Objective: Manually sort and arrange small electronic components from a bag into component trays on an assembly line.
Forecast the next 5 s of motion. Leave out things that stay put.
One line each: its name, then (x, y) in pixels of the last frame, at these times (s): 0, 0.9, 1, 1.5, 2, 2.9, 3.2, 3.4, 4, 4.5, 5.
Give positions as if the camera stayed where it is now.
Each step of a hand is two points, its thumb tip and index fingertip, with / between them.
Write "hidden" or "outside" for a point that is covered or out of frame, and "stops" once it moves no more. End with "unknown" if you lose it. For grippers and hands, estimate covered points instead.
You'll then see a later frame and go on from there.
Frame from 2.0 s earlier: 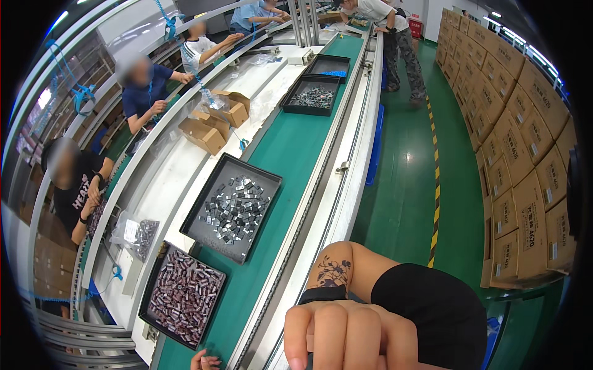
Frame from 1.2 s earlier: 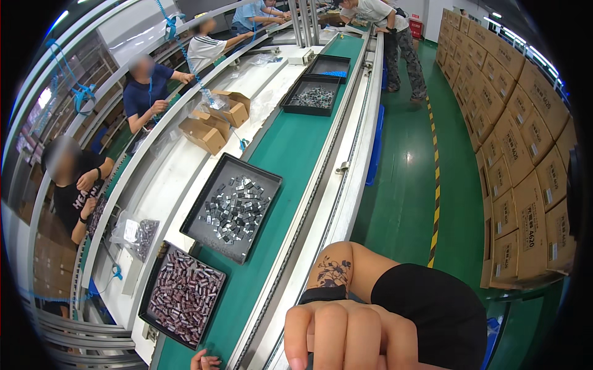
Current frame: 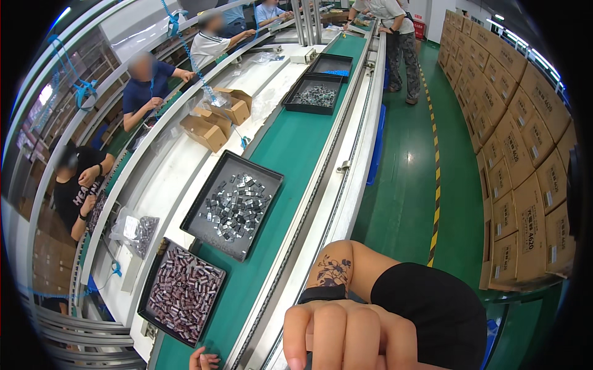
right hand: outside outside outside (420, 365)/outside (419, 369)/outside outside outside (410, 366)/outside (398, 369)/outside (402, 344)/outside (415, 352)/outside

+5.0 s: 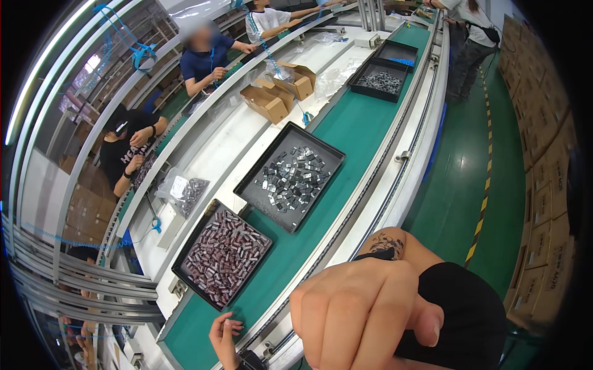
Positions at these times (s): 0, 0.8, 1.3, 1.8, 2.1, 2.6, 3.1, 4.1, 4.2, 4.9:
right hand: (465, 338)/outside (437, 357)/outside outside outside outside outside outside outside outside outside

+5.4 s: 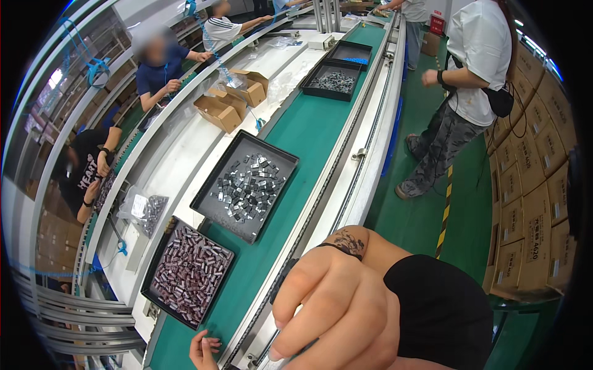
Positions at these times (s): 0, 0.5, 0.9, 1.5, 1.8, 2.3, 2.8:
right hand: outside outside/(291, 364) outside outside/(305, 356) (321, 341)/(321, 334) (394, 360)/(387, 337) (381, 367)/(376, 349)

